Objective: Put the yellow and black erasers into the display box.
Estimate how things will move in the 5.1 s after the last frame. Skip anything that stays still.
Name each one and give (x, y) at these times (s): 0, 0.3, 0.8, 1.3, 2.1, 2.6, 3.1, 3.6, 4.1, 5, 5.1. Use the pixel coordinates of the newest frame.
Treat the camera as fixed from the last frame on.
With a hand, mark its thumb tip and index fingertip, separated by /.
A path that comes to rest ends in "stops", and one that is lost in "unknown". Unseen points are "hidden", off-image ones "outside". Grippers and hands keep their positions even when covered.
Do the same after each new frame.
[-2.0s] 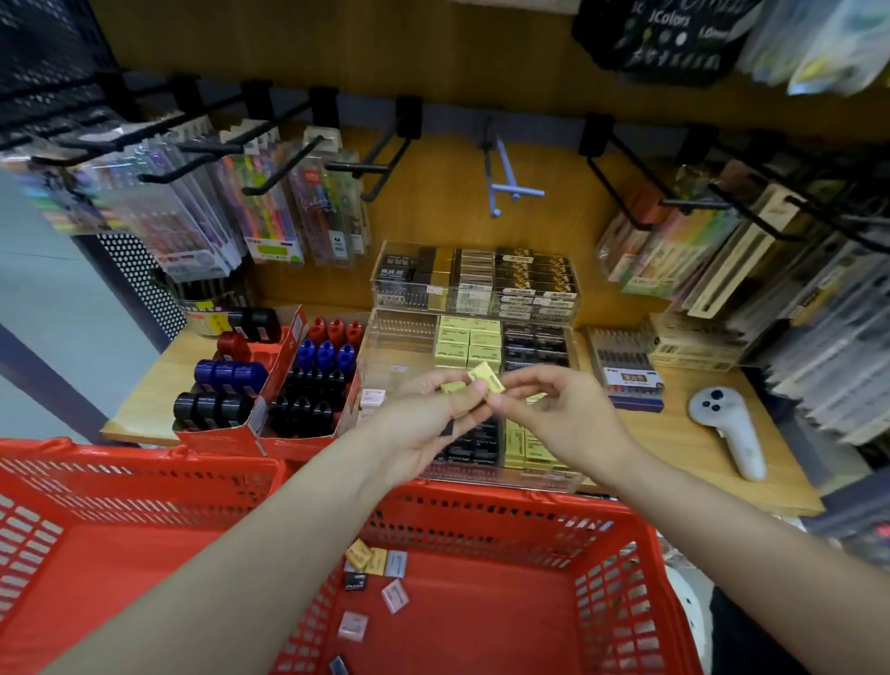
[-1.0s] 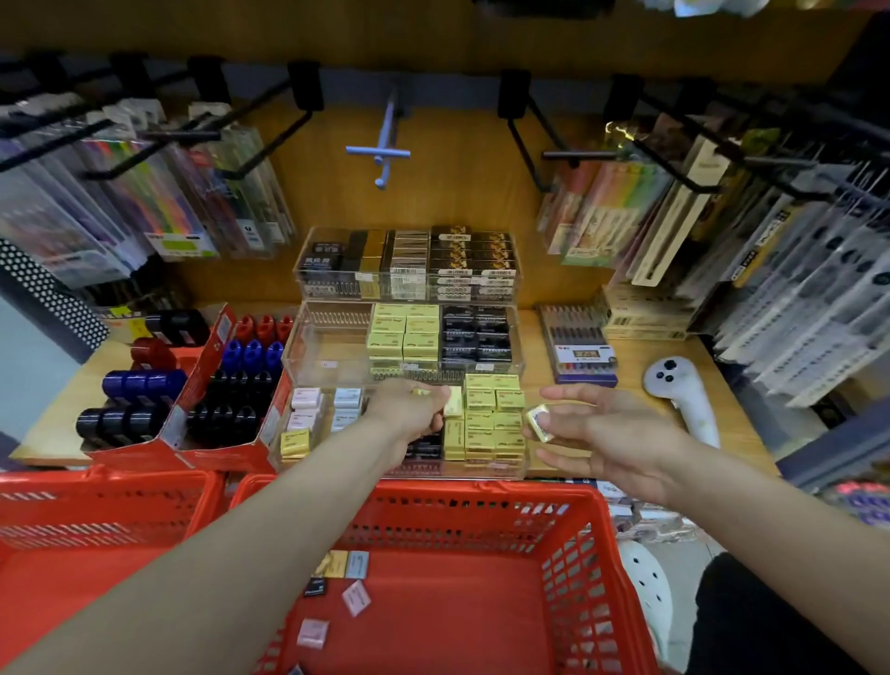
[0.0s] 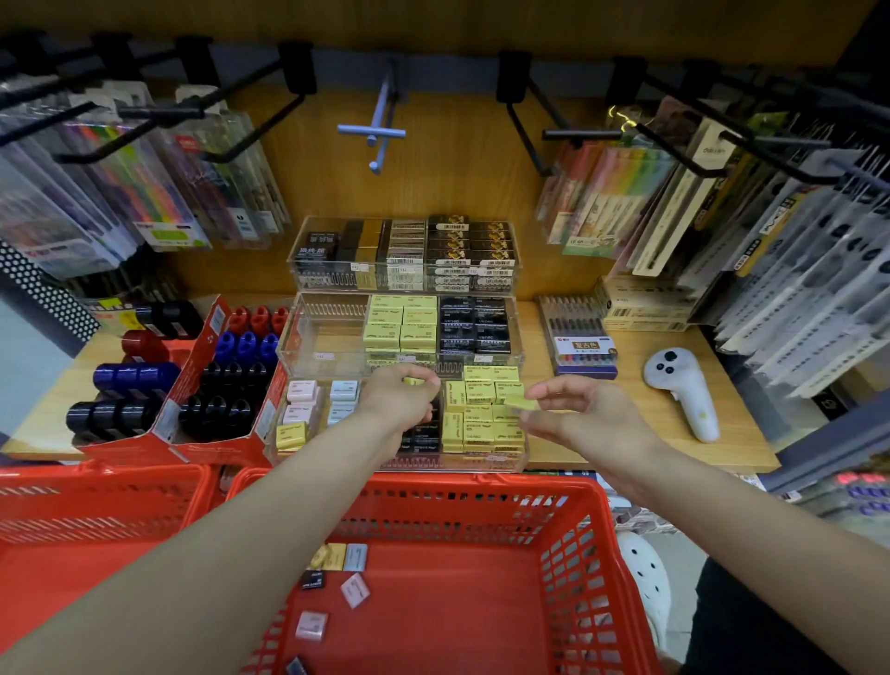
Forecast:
pale yellow eraser: (521, 404) (497, 414) (481, 409) hidden hidden hidden hidden hidden hidden hidden hidden
pale yellow eraser: (413, 381) (410, 390) (406, 405) (443, 391) (517, 410) (509, 410) stops
black eraser: hidden (405, 442) (402, 437) (420, 433) (426, 418) (408, 408) (413, 407) (379, 400) (388, 420) hidden hidden
left hand: (434, 380)/(438, 377) (422, 422)/(425, 419) (420, 407)/(414, 411) (457, 388)/(454, 391) (450, 426)/(431, 401) (421, 415)/(419, 389) (421, 416)/(415, 391) (394, 405)/(392, 394) (344, 446)/(368, 408) (356, 455)/(390, 421) (371, 456)/(407, 418)
right hand: (517, 416)/(522, 399) (498, 424)/(503, 407) (485, 420)/(485, 402) (468, 403)/(469, 380) (521, 406)/(519, 400) (516, 423)/(517, 402) (517, 416)/(527, 373) (431, 411)/(427, 386) (394, 423)/(395, 414) (423, 422)/(406, 414) (431, 393)/(402, 384)

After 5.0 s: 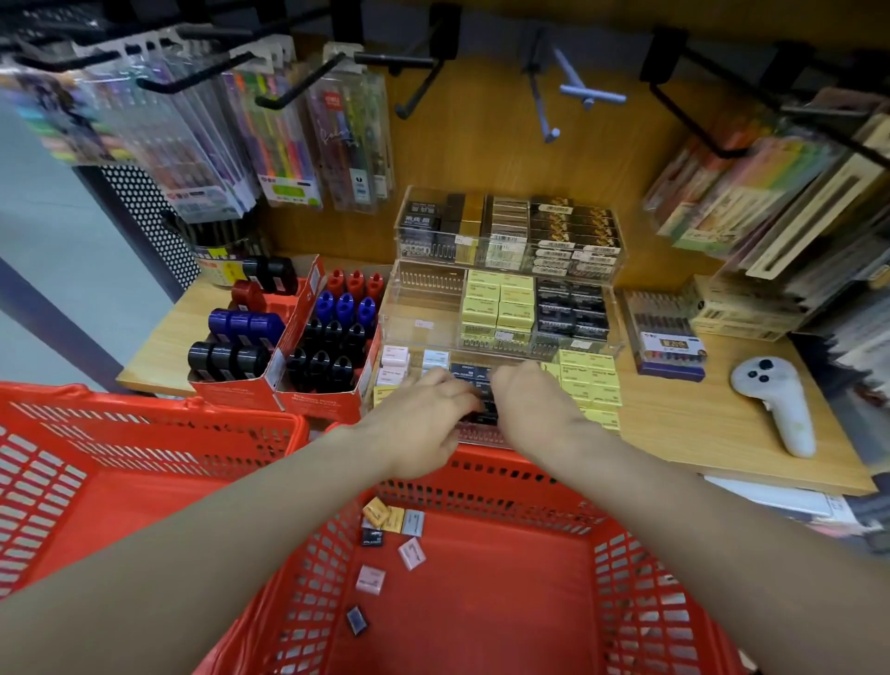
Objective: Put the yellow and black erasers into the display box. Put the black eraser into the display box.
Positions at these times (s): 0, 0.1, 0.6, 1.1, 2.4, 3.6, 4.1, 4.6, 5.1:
black eraser: (356, 619) (356, 619) (356, 619) (356, 619) (462, 568) (497, 537) (606, 382) (612, 369) (549, 366)
black eraser: (371, 536) (371, 536) (371, 536) (371, 536) (371, 536) (423, 520) (516, 398) (510, 407) hidden
left hand: (451, 422)/(483, 395) (465, 426)/(499, 394) (465, 440)/(513, 404) (485, 441)/(500, 408) (461, 587)/(462, 553) (419, 534)/(429, 509) (523, 413)/(525, 387) (516, 413)/(518, 408) (491, 353)/(503, 342)
right hand: (522, 399)/(501, 389) (537, 371)/(505, 359) (581, 452)/(573, 377) (545, 435)/(535, 366) (458, 559)/(448, 561) (490, 552)/(491, 526) (592, 392)/(599, 366) (600, 378)/(608, 352) (539, 368)/(546, 354)

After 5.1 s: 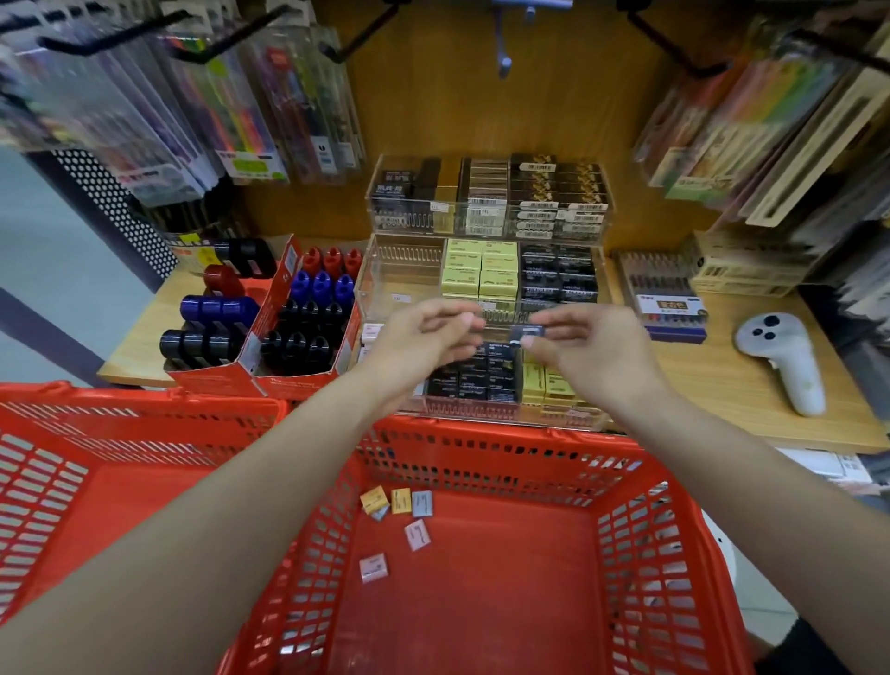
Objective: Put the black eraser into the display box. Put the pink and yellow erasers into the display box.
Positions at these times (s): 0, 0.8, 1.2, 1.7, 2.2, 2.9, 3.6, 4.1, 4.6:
black eraser: (528, 333) (444, 348) (447, 339) stops
left hand: (469, 324)/(481, 311) (412, 370)/(437, 357) (414, 377)/(451, 345) (510, 394)/(513, 386) (505, 387)/(507, 379) (502, 393)/(506, 386) (477, 388)/(470, 388) (374, 584)/(379, 534) (389, 563)/(383, 550)
right hand: (518, 336)/(525, 320) (460, 341)/(463, 339) (516, 318)/(502, 321) (589, 361)/(568, 356) (604, 364)/(581, 365) (534, 401)/(519, 347) (558, 410)/(551, 347) (469, 559)/(454, 539) (476, 575)/(466, 559)

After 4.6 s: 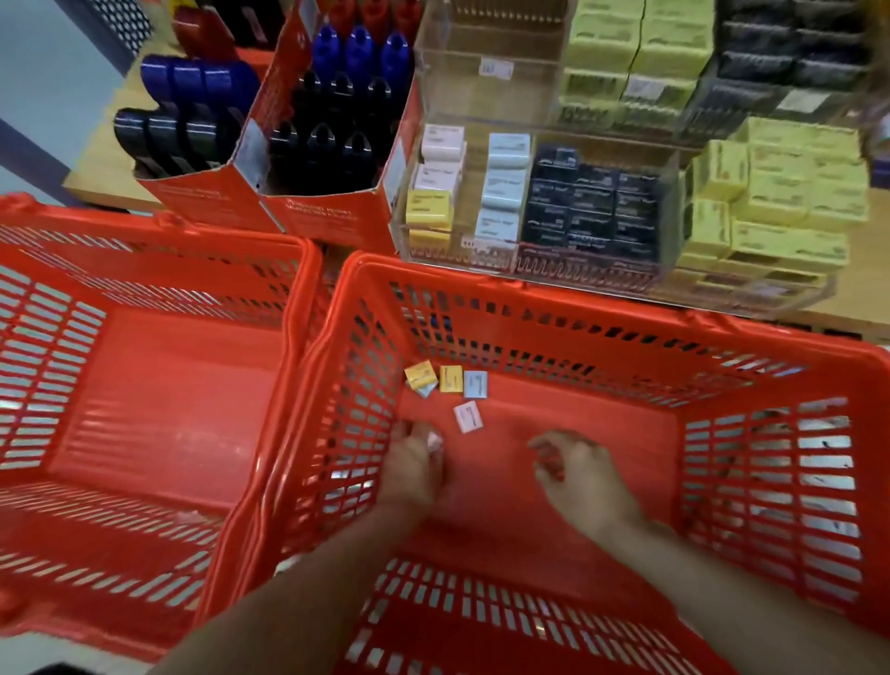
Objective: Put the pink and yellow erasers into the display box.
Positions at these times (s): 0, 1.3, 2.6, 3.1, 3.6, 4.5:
pink eraser: (434, 441) (420, 453) (422, 456) hidden hidden hidden
pink eraser: (467, 416) (423, 444) hidden hidden hidden hidden
light blue eraser: (476, 384) (477, 409) (423, 447) (421, 460) (428, 466) (487, 496)
golden yellow eraser: (451, 379) (451, 379) (432, 416) hidden hidden (398, 311)
golden yellow eraser: (420, 374) (420, 374) (420, 374) (411, 389) (490, 425) hidden
light blue eraser: (426, 388) (426, 388) (426, 388) (411, 401) (468, 424) hidden
left hand: (436, 443)/(427, 429) (430, 416)/(425, 421) (423, 402)/(443, 398) (430, 435)/(427, 428) (440, 437)/(433, 433) unknown
right hand: (537, 469)/(525, 451) (478, 411)/(475, 380) (427, 441)/(435, 377) (412, 402)/(403, 364) (463, 437)/(469, 403) unknown

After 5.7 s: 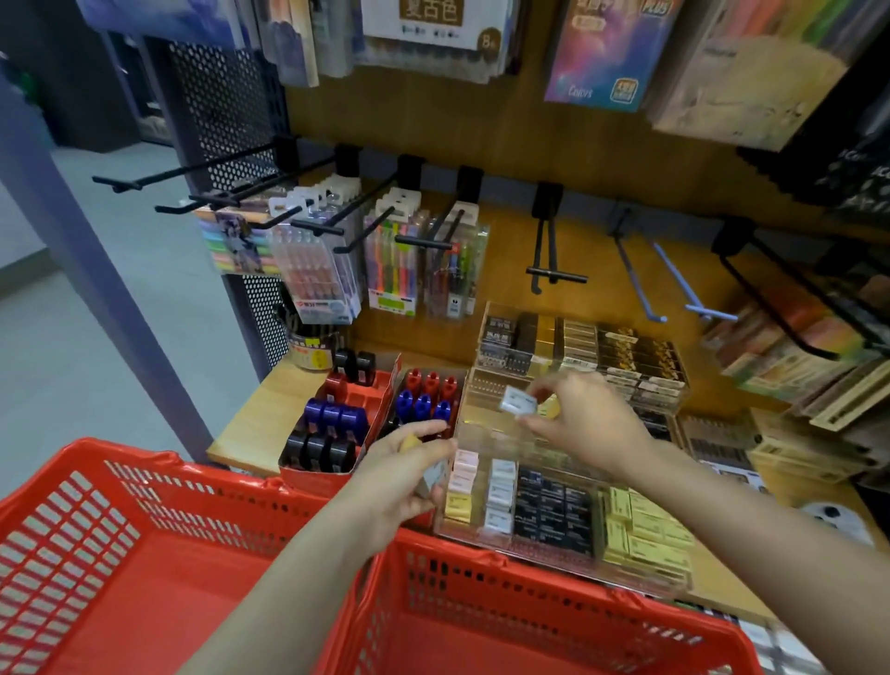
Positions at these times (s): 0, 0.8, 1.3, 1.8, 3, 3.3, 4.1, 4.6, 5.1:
pink eraser: hidden hidden hidden hidden hidden hidden (412, 431) (433, 428) (448, 426)
pink eraser: hidden (414, 470) (459, 489) hidden (435, 468) (463, 491) (419, 452) (444, 448) (558, 436)
light blue eraser: (432, 475) (433, 455) (486, 471) (499, 488) (449, 446) (484, 464) (490, 395) (478, 400) (478, 400)
golden yellow eraser: (410, 444) (430, 467) (447, 486) (469, 447) (449, 464) (444, 468) hidden hidden (456, 441)
golden yellow eraser: (548, 406) (556, 424) (563, 438) (521, 434) (513, 400) hidden hidden hidden (521, 406)
light blue eraser: (519, 402) (480, 400) (483, 392) stops
left hand: (459, 444)/(455, 424) (450, 428)/(455, 424) (511, 456)/(516, 440) (528, 442)/(526, 454) (475, 416)/(474, 426) (505, 419)/(512, 446) (443, 405)/(442, 412) (466, 407)/(465, 409) (520, 442)/(481, 412)
right hand: (512, 414)/(524, 393) (484, 400)/(495, 393) (552, 455)/(551, 388) (513, 466)/(510, 416) (501, 409)/(485, 386) (500, 475)/(485, 414) (481, 402)/(491, 391) (478, 405)/(471, 393) (553, 438)/(564, 427)

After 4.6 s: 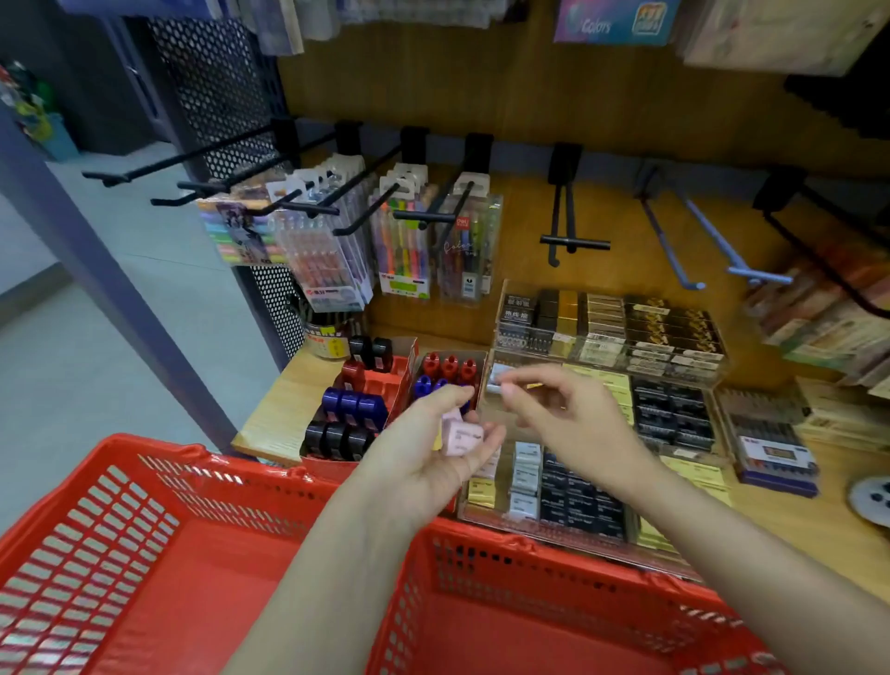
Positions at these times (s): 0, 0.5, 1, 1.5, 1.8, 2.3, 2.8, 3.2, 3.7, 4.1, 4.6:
pink eraser: (451, 418) (466, 415) (460, 409) (432, 412) (434, 416) (464, 410) (488, 420) (508, 372) (504, 398) (508, 405) hidden
pink eraser: (463, 438) (585, 421) (522, 398) (497, 410) stops
golden yellow eraser: hidden (476, 431) (479, 426) (465, 418) (468, 425) (498, 419) (576, 399) (586, 383) (576, 378) (572, 370) (588, 376)
left hand: (484, 394)/(484, 396) (544, 430)/(501, 398) (495, 435)/(480, 385) (474, 415)/(457, 395) (476, 421)/(460, 402) (501, 414)/(501, 402) (491, 430)/(500, 413) (505, 373)/(504, 362) (509, 397)/(507, 392) (500, 393)/(514, 400) (513, 389)/(534, 387)
right hand: (497, 392)/(489, 379) (581, 424)/(592, 412) (524, 402)/(524, 382) (489, 404)/(505, 393) (521, 400)/(518, 387) (499, 406)/(479, 392) (576, 407)/(573, 385) (585, 397)/(587, 376) (575, 372)/(579, 363) (573, 361)/(573, 352) (590, 376)/(594, 363)

